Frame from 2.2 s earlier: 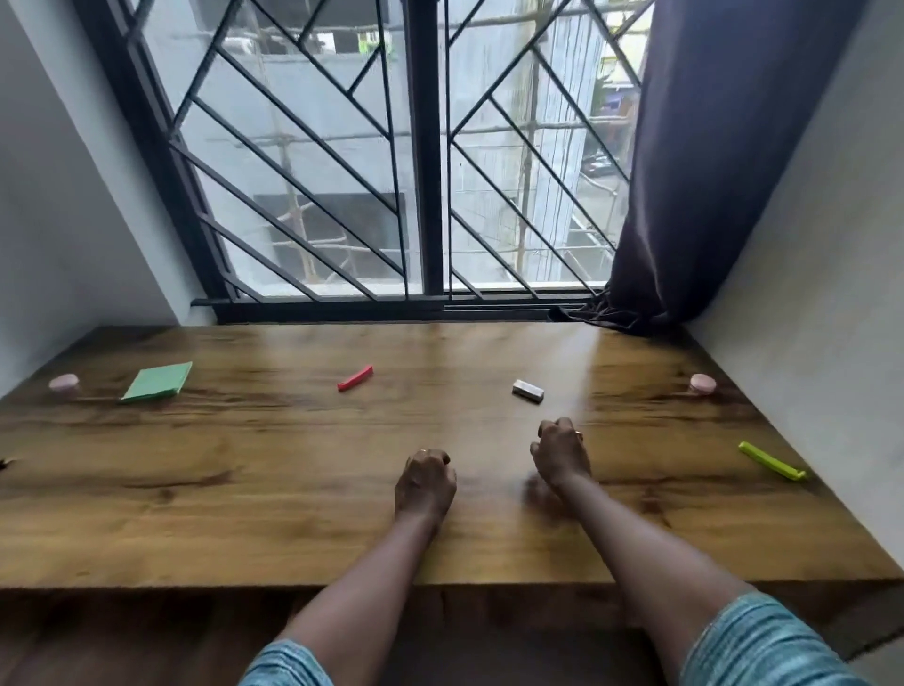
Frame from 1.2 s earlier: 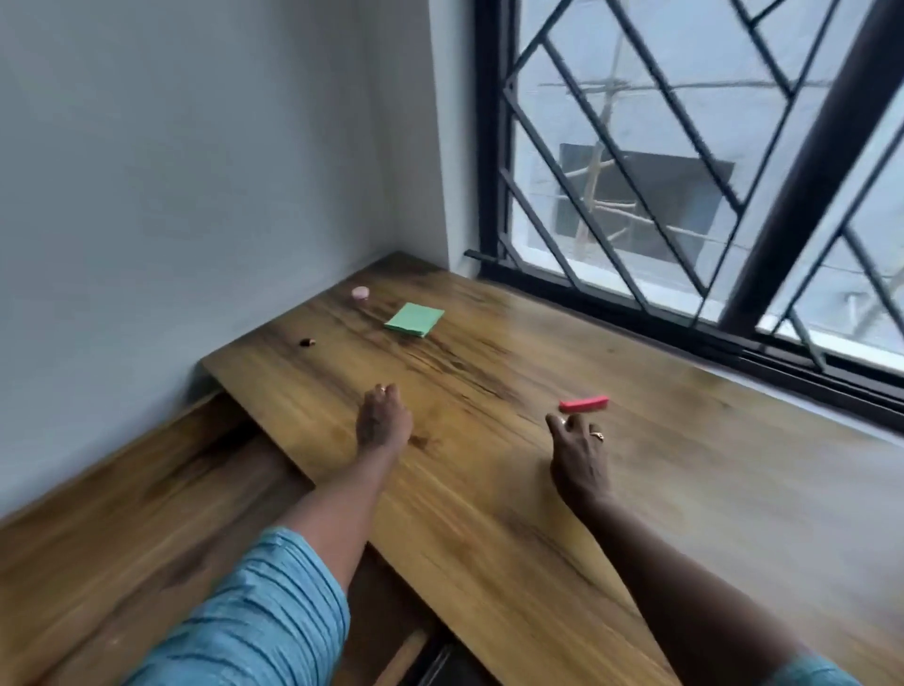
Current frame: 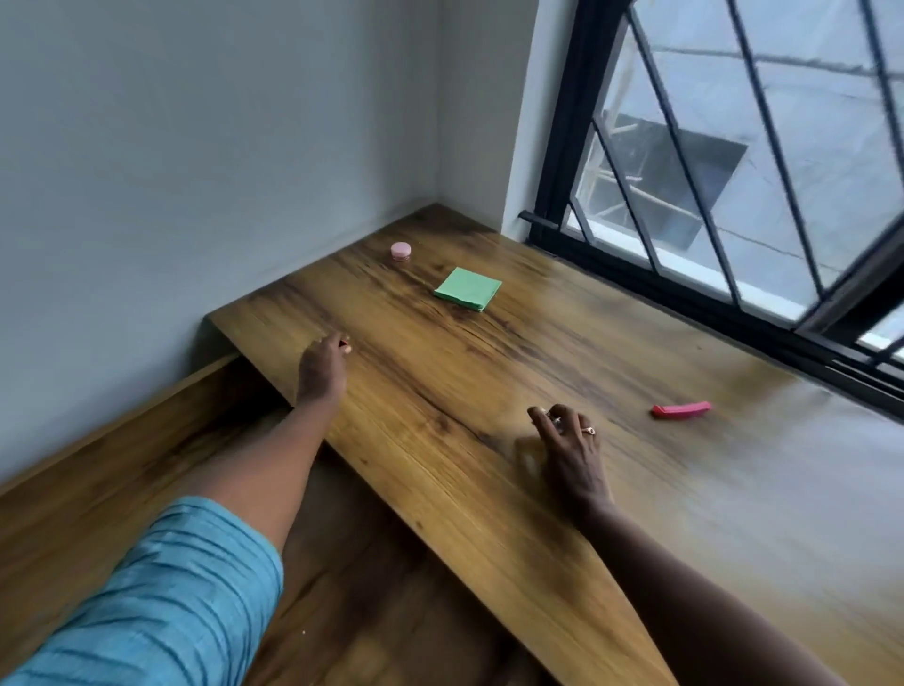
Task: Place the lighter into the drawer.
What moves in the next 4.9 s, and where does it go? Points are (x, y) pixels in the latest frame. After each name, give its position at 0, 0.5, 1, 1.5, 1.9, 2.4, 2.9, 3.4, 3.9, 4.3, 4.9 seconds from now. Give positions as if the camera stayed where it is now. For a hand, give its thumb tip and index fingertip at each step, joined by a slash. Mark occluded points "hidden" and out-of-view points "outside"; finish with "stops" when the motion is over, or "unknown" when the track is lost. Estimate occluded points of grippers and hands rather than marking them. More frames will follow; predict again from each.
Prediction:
white eraser in printed sleeve: hidden hidden hidden hidden (92, 659) (85, 662) (66, 681) outside stops
small black lighter-like item: (345, 344) (325, 560) outside outside hidden hidden hidden hidden (55, 658) stops
left hand: (340, 348)/(340, 340) (329, 565)/(324, 536) outside/(152, 682) outside/(21, 685) (72, 641)/(72, 638) (75, 632)/(83, 626) (64, 640)/(71, 634) (64, 621)/(63, 626) outside outside outside
right hand: (539, 445)/(532, 408) (507, 647)/(501, 587) outside outside/(125, 679) (91, 657)/(124, 622) (85, 658)/(114, 628) (71, 674)/(96, 661) outside outside outside outside

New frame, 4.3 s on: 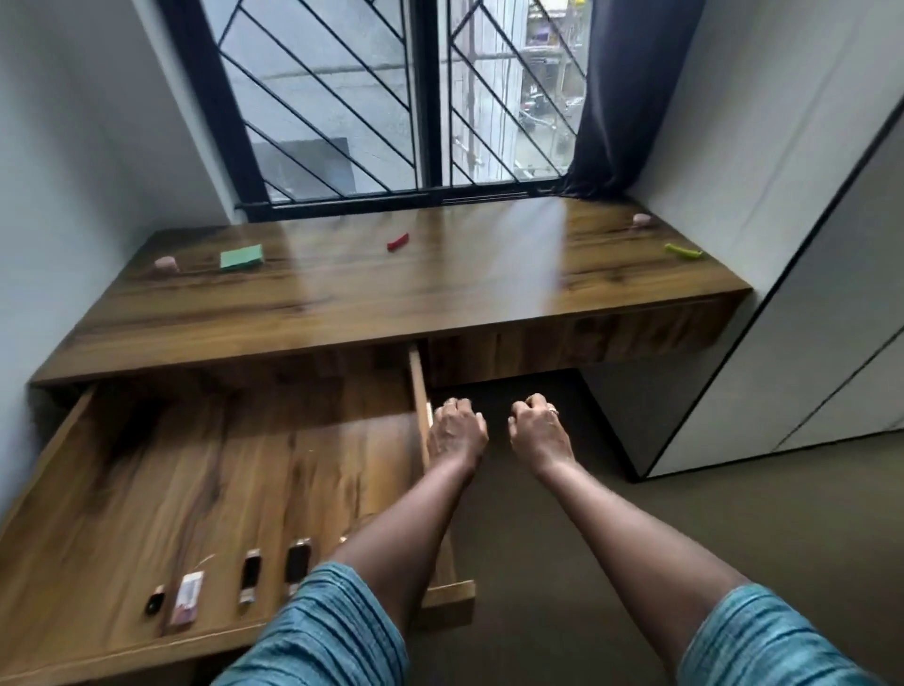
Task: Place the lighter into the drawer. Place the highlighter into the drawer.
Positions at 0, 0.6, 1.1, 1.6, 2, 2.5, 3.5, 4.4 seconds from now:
pink-red highlighter-like stick: (398, 242) (398, 242) (398, 242) (398, 242) (398, 242) (404, 236) (402, 298) (109, 559)
lime-green highlighter-like stick: (684, 250) (684, 250) (684, 250) hidden hidden hidden hidden (199, 516)
left hand: (477, 411)/(466, 404) (571, 333)/(560, 336) (594, 274)/(589, 278) (591, 247)/(584, 251) (508, 229)/(502, 230) (397, 231)/(391, 233) (398, 299)/(397, 305) (115, 575)/(103, 576)
right hand: (511, 413)/(516, 412) (599, 344)/(599, 344) (645, 273)/(643, 276) (674, 240)/(676, 242) (596, 224)/(594, 221) (520, 229)/(511, 222) (496, 302)/(477, 285) (195, 503)/(195, 494)

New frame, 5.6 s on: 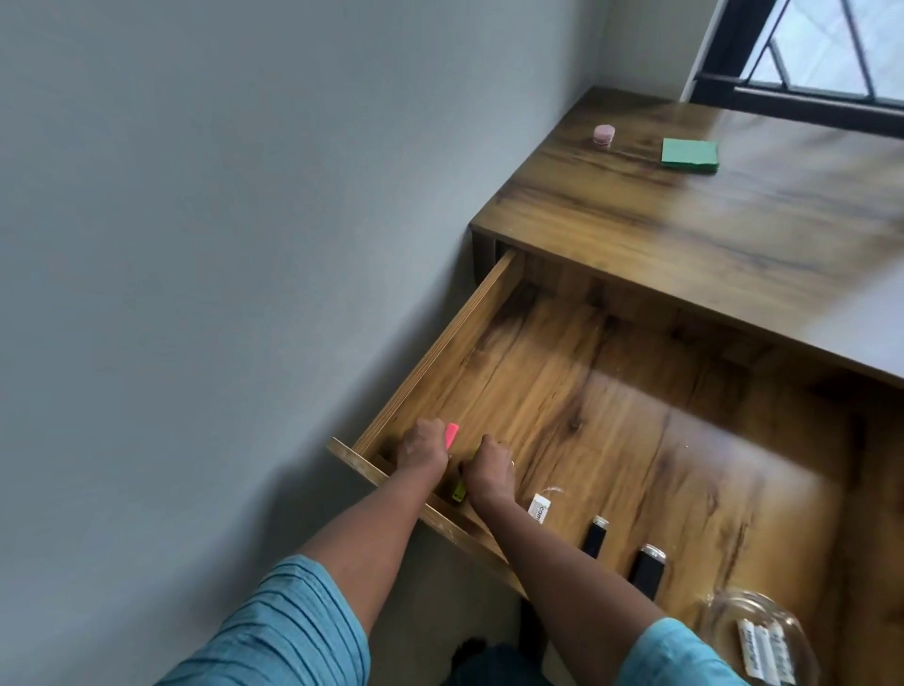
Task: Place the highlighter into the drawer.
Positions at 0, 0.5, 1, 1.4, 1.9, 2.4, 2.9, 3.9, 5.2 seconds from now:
small round pink jar: outside outside outside outside outside outside outside outside (839, 191)
small round pink jar: (603, 136) (603, 136) (603, 136) (603, 136) (603, 136) (603, 136) (603, 136) (603, 136) (661, 163)
left hand: (442, 447)/(434, 440) (508, 408)/(498, 419) (791, 487)/(775, 479) outside outside outside outside outside (666, 171)/(647, 160)
right hand: (472, 458)/(481, 444) (543, 443)/(543, 438) (858, 530)/(842, 510) outside outside outside outside outside (819, 213)/(801, 197)

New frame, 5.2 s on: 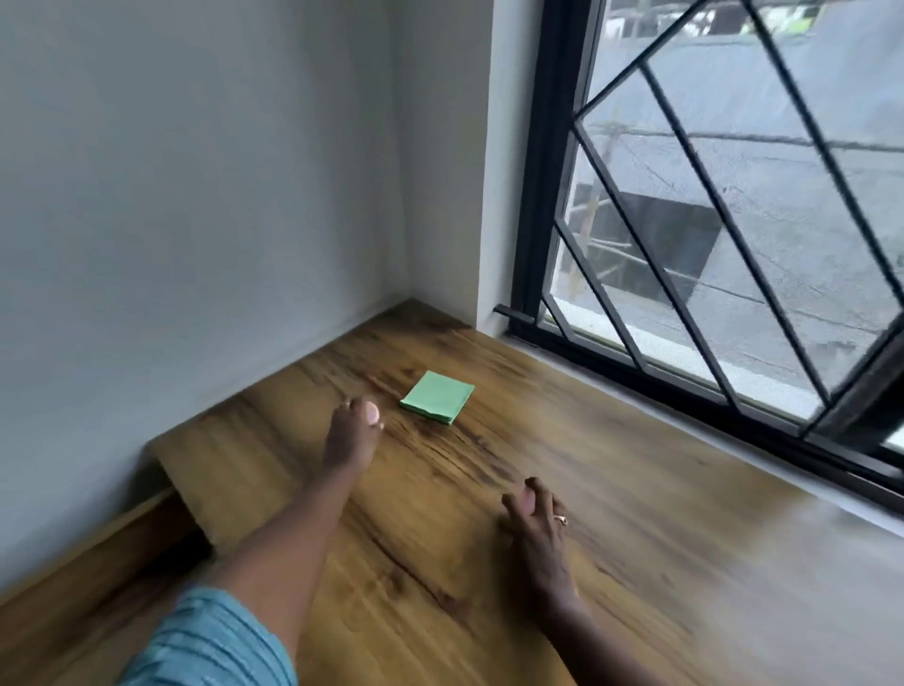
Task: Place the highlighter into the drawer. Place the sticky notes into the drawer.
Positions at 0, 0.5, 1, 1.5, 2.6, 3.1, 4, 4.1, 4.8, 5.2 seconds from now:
small round pink jar: (527, 499) outside outside outside outside outside stops
small round pink jar: (370, 413) outside outside outside outside stops
green sticky note pad: (438, 396) (438, 396) (438, 396) (438, 396) (438, 396) (438, 396) (438, 396) (437, 395) (394, 444) (269, 566)
left hand: (377, 422)/(365, 404) outside outside outside outside outside (367, 405)/(384, 391) (383, 402)/(395, 398) (352, 447)/(361, 453) (213, 578)/(235, 543)
right hand: (511, 519)/(499, 491) outside outside outside outside outside (411, 434)/(436, 425) (418, 420)/(442, 416) (389, 475)/(405, 472) (253, 609)/(288, 590)

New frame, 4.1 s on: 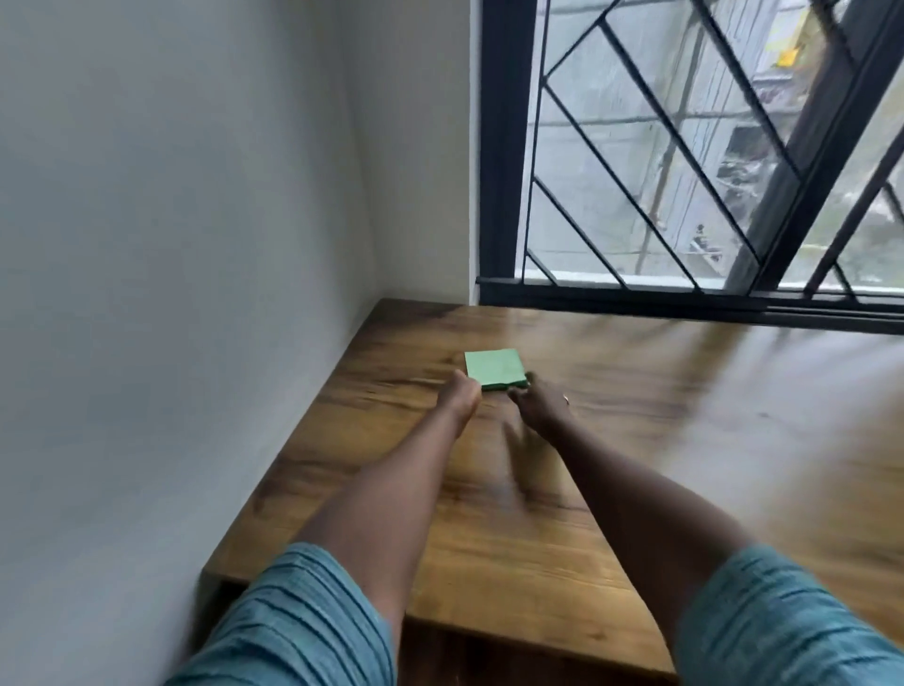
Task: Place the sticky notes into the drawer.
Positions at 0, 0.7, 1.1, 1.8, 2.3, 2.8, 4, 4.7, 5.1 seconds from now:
green sticky note pad: (496, 368) (493, 426) (495, 590) outside outside outside outside hidden hidden
left hand: (469, 388)/(466, 384) (465, 445)/(469, 448) (461, 638)/(436, 596) outside outside outside outside outside outside
right hand: (512, 390)/(523, 380) (525, 449)/(529, 441) (533, 632)/(538, 595) outside outside outside outside outside outside

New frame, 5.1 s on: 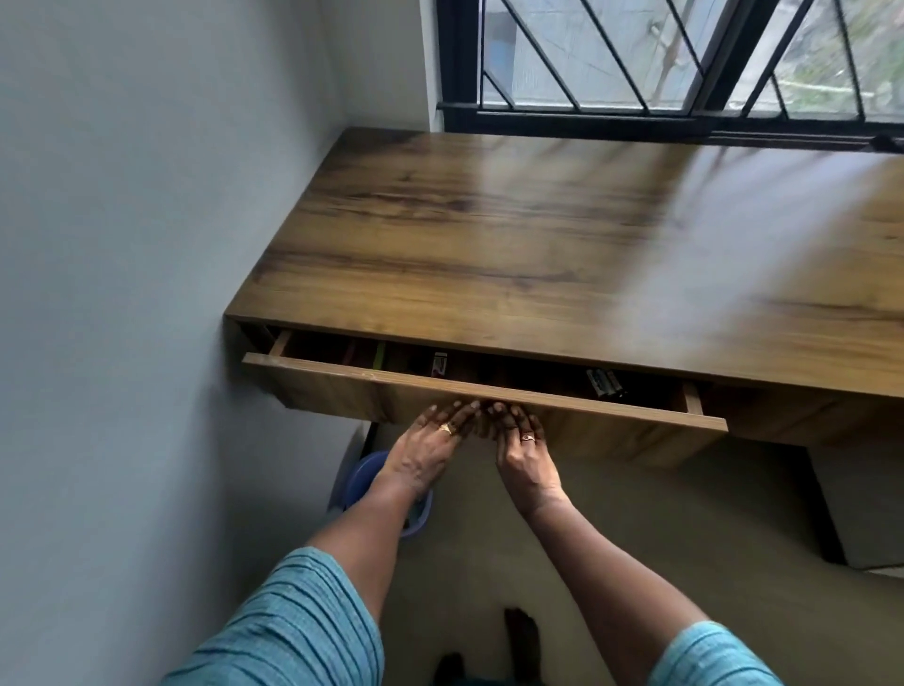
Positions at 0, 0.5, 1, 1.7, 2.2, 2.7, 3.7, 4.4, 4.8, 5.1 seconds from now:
wooden desk drawer: (480, 393) (478, 372) (486, 387) stops
yellow sticky note pad: hidden hidden hidden outside outside outside outside outside (277, 436) (308, 325)
blue sticky note pad: hidden hidden hidden outside outside outside outside (266, 659) (333, 388) (401, 284)
left hand: (437, 440)/(476, 405) (475, 427)/(479, 371) (477, 470)/(459, 414) outside outside outside outside outside (265, 475)/(254, 461) (293, 348)/(277, 342)
right hand: (512, 455)/(497, 443) (515, 416)/(506, 408) (482, 447)/(476, 408) outside outside outside outside (305, 648)/(302, 618) (365, 390)/(368, 366) (425, 297)/(426, 281)

